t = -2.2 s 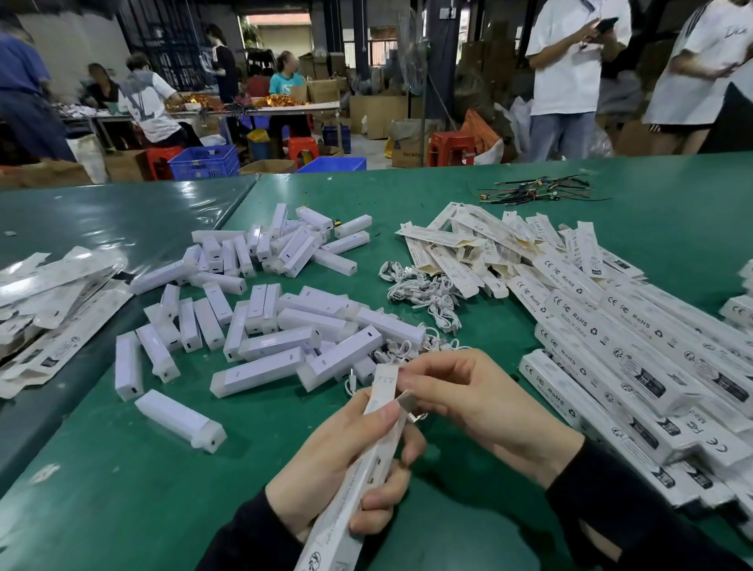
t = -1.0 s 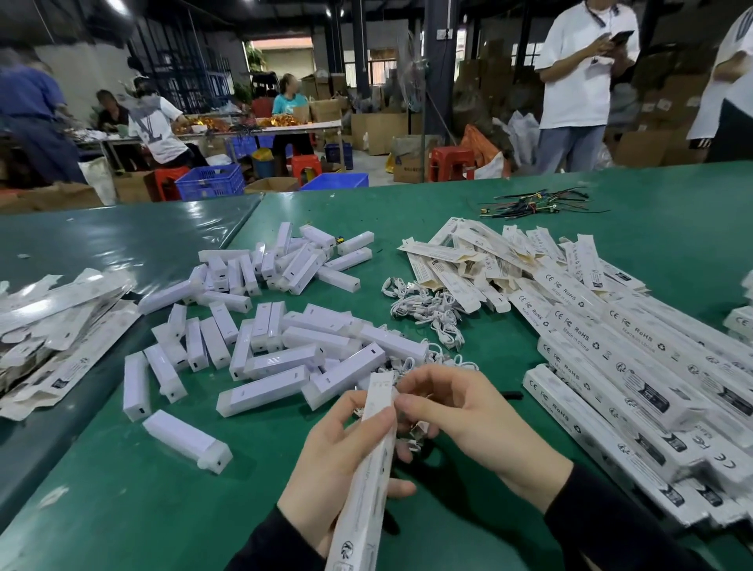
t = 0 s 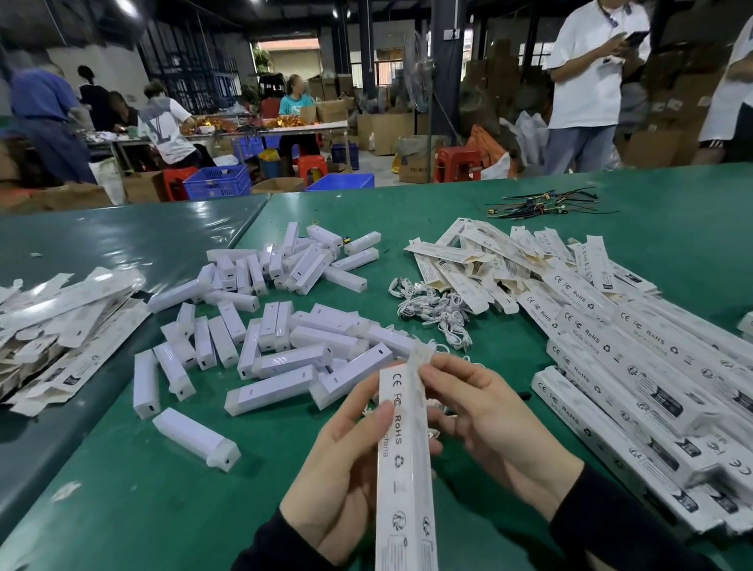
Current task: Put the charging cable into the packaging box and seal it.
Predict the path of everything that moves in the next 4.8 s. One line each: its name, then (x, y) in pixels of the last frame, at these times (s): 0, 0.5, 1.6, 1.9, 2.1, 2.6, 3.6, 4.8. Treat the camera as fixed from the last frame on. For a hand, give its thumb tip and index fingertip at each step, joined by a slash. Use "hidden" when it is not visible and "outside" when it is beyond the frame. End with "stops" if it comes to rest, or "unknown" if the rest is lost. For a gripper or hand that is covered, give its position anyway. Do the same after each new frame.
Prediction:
white printed packaging box: (405, 471) (389, 476) (391, 495) (391, 492) (392, 490) (393, 488) (396, 494) (386, 498)
left hand: (423, 431)/(422, 378) (437, 446)/(419, 379) (440, 454)/(419, 415) (443, 457)/(409, 424) (438, 453)/(395, 425) (425, 435)/(416, 401) (431, 433)/(411, 418) (394, 410)/(405, 408)
right hand: (416, 376)/(404, 375) (425, 363)/(388, 370) (407, 399)/(405, 411) (409, 382)/(415, 404) (406, 378)/(425, 410) (408, 376)/(417, 402) (407, 387)/(394, 397) (401, 388)/(382, 407)

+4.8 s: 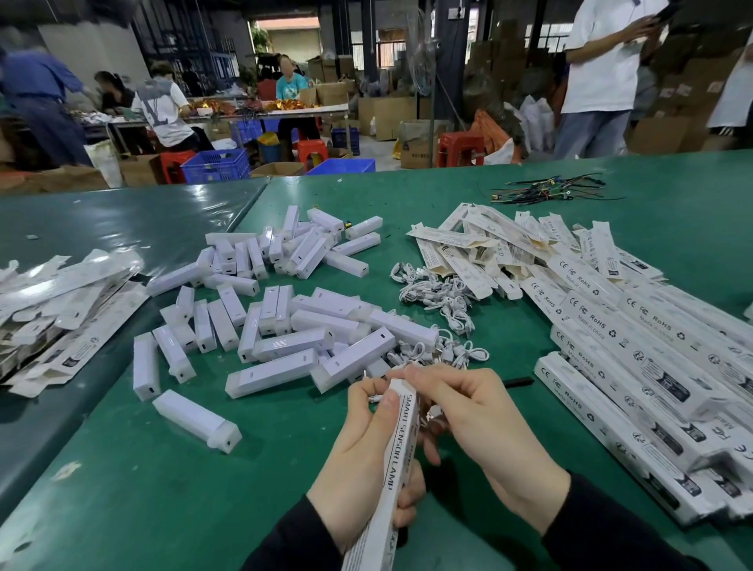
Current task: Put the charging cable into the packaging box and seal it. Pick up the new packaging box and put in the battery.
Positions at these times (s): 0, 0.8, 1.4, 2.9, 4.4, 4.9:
white printed packaging box: (389, 479) (407, 431) (614, 376) (626, 387) stops
white printed packaging box: (448, 237) (448, 237) (448, 237) (454, 208) (448, 448) (430, 446)
left hand: (397, 393)/(408, 391) (327, 356)/(346, 345) (336, 372)/(352, 366) (346, 369)/(352, 363) (440, 428)/(445, 361) (453, 442)/(469, 408)
right hand: (404, 371)/(385, 390) (406, 404)/(388, 374) (597, 379)/(592, 364) (521, 235)/(512, 233) (437, 381)/(428, 348) (448, 385)/(430, 347)

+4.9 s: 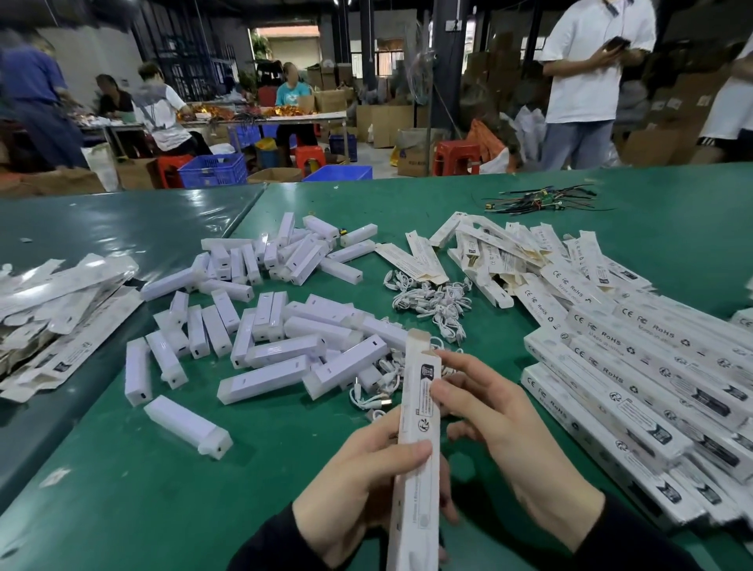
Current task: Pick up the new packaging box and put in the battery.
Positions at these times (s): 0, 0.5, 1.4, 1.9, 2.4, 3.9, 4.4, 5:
white printed packaging box: (418, 453) (399, 480) (406, 493) (374, 504) (322, 400) (389, 465) (385, 472) (378, 476)
white rectangular battery unit: (346, 365) (346, 365) (346, 365) (346, 365) (346, 365) (468, 331) (460, 337) hidden
left hand: (439, 449)/(456, 416) (428, 426)/(427, 396) (447, 457)/(421, 412) (423, 420)/(435, 397) (319, 364)/(346, 360) (421, 451)/(422, 374) (428, 441)/(424, 393) (425, 432)/(423, 389)
right hand: (435, 393)/(419, 356) (421, 404)/(412, 386) (428, 398)/(411, 394) (421, 423)/(409, 420) (369, 458)/(384, 438) (460, 327)/(479, 289) (451, 334)/(470, 293) (419, 354)/(396, 365)

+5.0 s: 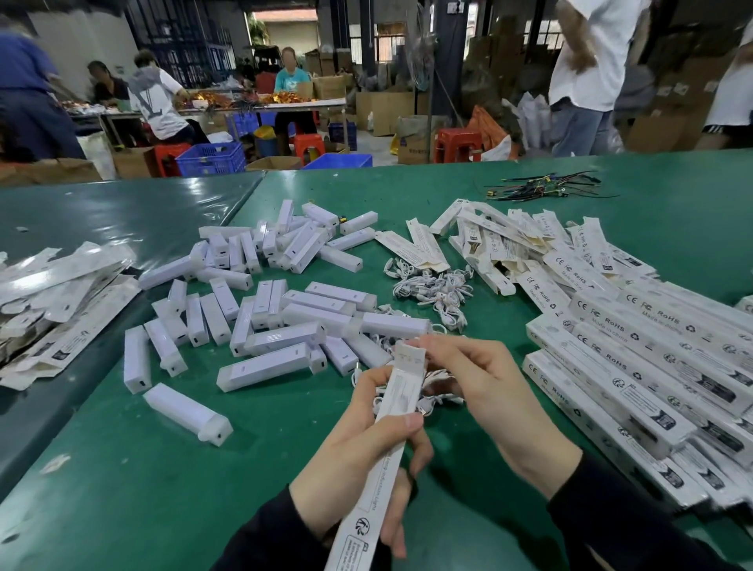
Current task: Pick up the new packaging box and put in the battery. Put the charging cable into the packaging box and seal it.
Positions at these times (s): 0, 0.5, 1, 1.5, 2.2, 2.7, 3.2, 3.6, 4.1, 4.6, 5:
white printed packaging box: (379, 461) (367, 453) (348, 453) (351, 455) (340, 460) (343, 459) (374, 471) (383, 481) (382, 478) stops
coiled white charging cable: (438, 394) (438, 394) (425, 398) (406, 415) (389, 401) (396, 395) hidden hidden hidden hidden hidden
left hand: (426, 418)/(424, 375) (413, 409)/(408, 379) (394, 401)/(370, 384) (407, 424)/(376, 395) (385, 405)/(368, 394) (389, 395)/(374, 395) (438, 475)/(431, 445) (447, 506)/(441, 464) (443, 501)/(441, 459) (442, 471)/(437, 445) (442, 475)/(434, 444)
right hand: (420, 340)/(397, 351) (442, 321)/(423, 356) (444, 388)/(440, 388) (403, 408)/(400, 388) (385, 401)/(388, 371) (384, 399)/(386, 367) (419, 363)/(406, 358) (421, 402)/(418, 398) (418, 393)/(417, 391) (422, 361)/(414, 362) (424, 370)/(426, 379)

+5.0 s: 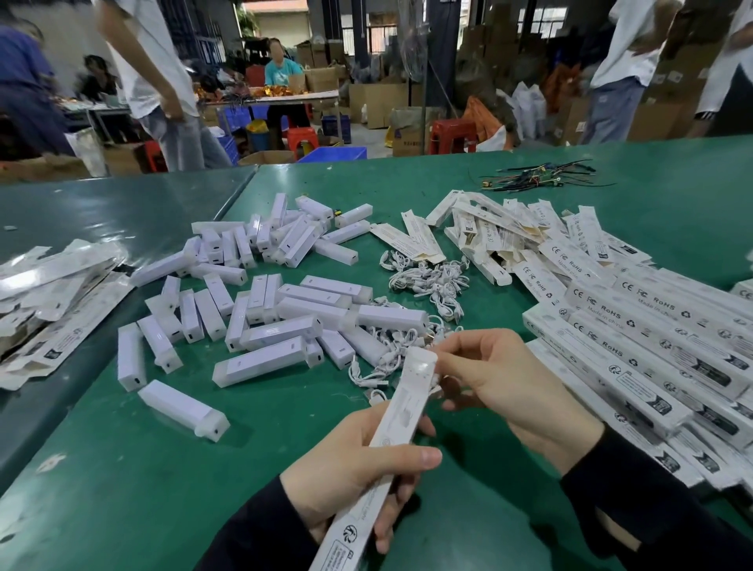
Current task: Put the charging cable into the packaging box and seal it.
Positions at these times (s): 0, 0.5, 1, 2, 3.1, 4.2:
white printed packaging box: (378, 465) (382, 452) (377, 451) (370, 438) (384, 448) (369, 455)
left hand: (440, 464)/(432, 433) (425, 409)/(419, 364) (419, 403)/(410, 367) (403, 373)/(396, 371) (437, 427)/(417, 333) (424, 419)/(409, 351)
right hand: (420, 360)/(422, 368) (413, 352)/(423, 362) (409, 351)/(396, 372) (398, 363)/(391, 358) (423, 319)/(389, 340) (398, 354)/(383, 329)

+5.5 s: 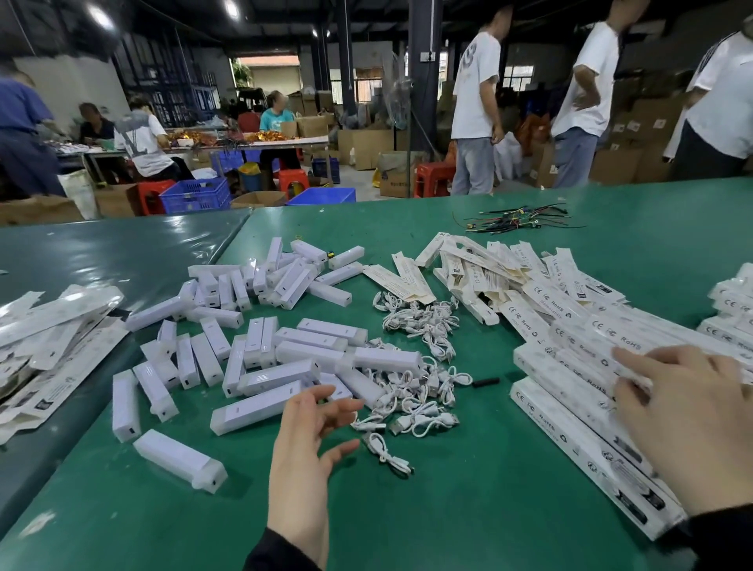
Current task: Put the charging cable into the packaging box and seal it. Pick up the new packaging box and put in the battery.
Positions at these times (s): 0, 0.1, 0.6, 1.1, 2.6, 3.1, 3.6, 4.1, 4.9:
white printed packaging box: (624, 365) (625, 366) (607, 371) stops
white printed packaging box: (486, 261) (486, 261) (486, 261) (486, 261) (327, 358) (373, 441) (420, 470) (410, 472) (389, 473)
left hand: (303, 389)/(335, 389) (299, 391)/(331, 391) (279, 401)/(306, 399) (275, 401)/(298, 400) (313, 387)/(322, 365) (370, 420)/(378, 405) (420, 464)/(410, 376) (408, 440)/(398, 373) (423, 441)/(406, 382)
right hand: (620, 383)/(615, 360) (622, 382)/(620, 362) (492, 369)/(487, 316) (474, 324)/(484, 286) (414, 404)/(395, 406) (441, 440)/(396, 401) (412, 416)/(400, 375) (419, 409)/(405, 386) (418, 415)/(421, 380)

